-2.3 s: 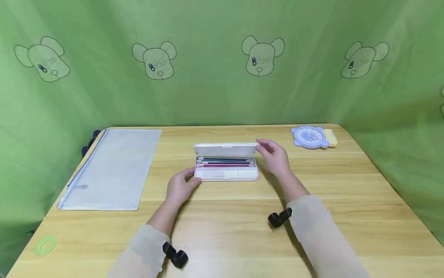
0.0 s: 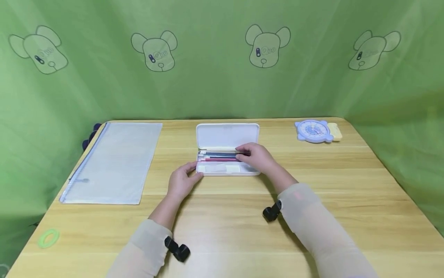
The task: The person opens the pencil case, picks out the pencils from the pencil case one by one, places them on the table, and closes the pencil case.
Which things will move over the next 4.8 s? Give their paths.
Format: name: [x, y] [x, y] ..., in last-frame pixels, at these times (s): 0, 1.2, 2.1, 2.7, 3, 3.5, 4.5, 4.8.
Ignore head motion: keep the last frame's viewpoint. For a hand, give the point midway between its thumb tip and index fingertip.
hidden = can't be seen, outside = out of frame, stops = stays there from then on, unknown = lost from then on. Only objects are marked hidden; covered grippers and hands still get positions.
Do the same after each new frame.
dark navy pencil: [226, 156] [231, 155] [303, 159] [311, 160] stops
right hand: [247, 152] [249, 153] [316, 161] [324, 160] [321, 154] [285, 150] [247, 157] [247, 158]

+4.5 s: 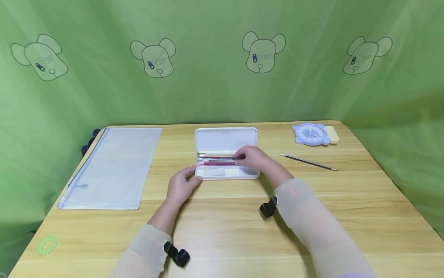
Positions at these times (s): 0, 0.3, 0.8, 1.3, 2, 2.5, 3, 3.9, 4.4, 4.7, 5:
dark pencil with white lettering: [225, 161] [226, 161] [229, 158] [256, 154] [302, 161] [306, 165] stops
right hand: [245, 160] [245, 161] [247, 158] [269, 155] [313, 163] [319, 166] [318, 165] [272, 156] [250, 159] [247, 160] [246, 160]

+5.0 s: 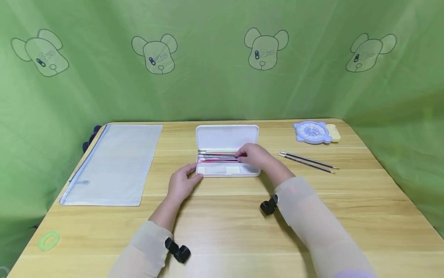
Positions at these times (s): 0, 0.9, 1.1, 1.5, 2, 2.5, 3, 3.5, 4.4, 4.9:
red pencil: [226, 161] [227, 158] [230, 156] [251, 154] [286, 156] [303, 164] [304, 167] stops
right hand: [247, 158] [248, 159] [251, 156] [270, 155] [305, 159] [321, 167] [322, 170] [316, 164] [261, 157] [252, 158]

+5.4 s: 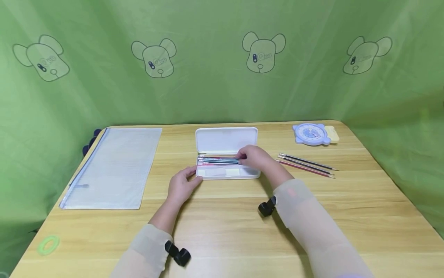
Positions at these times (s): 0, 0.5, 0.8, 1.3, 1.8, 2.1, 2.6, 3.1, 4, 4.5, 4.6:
teal pencil: [227, 159] [228, 158] [235, 156] [266, 157] [297, 168] [306, 173] stops
right hand: [249, 161] [251, 159] [261, 157] [289, 160] [318, 173] [327, 177] [328, 178] [313, 171] [257, 159] [251, 162] [251, 162]

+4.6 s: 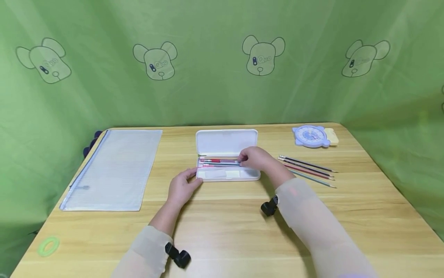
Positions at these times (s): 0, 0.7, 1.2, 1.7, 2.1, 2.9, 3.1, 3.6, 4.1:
teal pencil: [227, 164] [227, 164] [228, 163] [229, 162] [238, 159] [293, 171] [301, 177] [308, 180] [307, 180]
right hand: [251, 164] [251, 165] [250, 163] [251, 162] [264, 159] [314, 175] [322, 179] [331, 184] [328, 183]

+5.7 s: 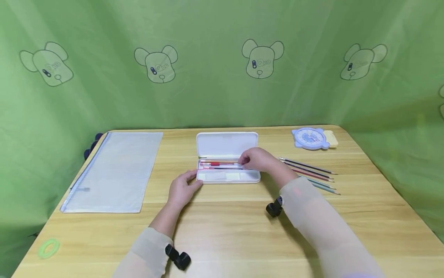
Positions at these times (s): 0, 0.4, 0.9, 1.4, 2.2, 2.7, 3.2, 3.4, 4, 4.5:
dark blue pencil: [228, 168] [228, 168] [229, 168] [228, 167] [242, 159] [276, 165] [302, 182] [305, 185] [308, 187] [308, 187]
right hand: [252, 165] [252, 166] [253, 167] [252, 167] [265, 160] [295, 169] [321, 187] [325, 190] [329, 192] [309, 177]

